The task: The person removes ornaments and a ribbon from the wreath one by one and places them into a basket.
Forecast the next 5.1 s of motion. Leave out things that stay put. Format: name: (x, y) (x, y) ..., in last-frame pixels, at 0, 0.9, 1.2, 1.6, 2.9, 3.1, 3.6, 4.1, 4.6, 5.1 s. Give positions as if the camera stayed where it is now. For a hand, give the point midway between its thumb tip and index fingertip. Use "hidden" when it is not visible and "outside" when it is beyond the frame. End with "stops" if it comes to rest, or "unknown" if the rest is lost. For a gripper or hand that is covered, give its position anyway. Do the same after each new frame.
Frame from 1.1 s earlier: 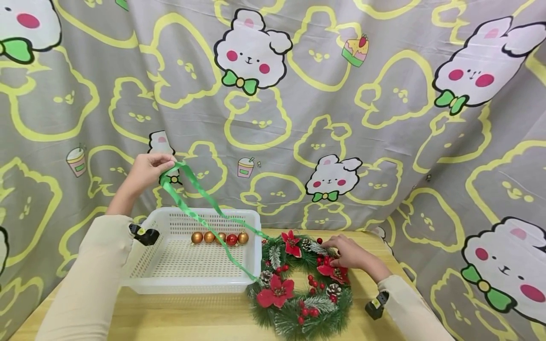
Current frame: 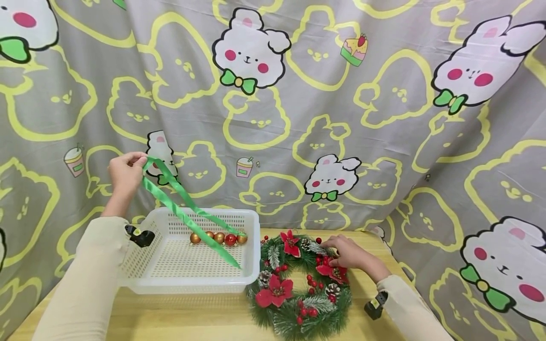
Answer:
green satin ribbon: (173, 189) (152, 185) (136, 203) (155, 213) (243, 229) (255, 236) (242, 240) (223, 246) (213, 248) (208, 252)
left hand: (141, 155) (118, 155) (107, 159) (148, 169) (255, 212) (263, 212) (253, 204) (217, 213) (197, 223) (185, 238)

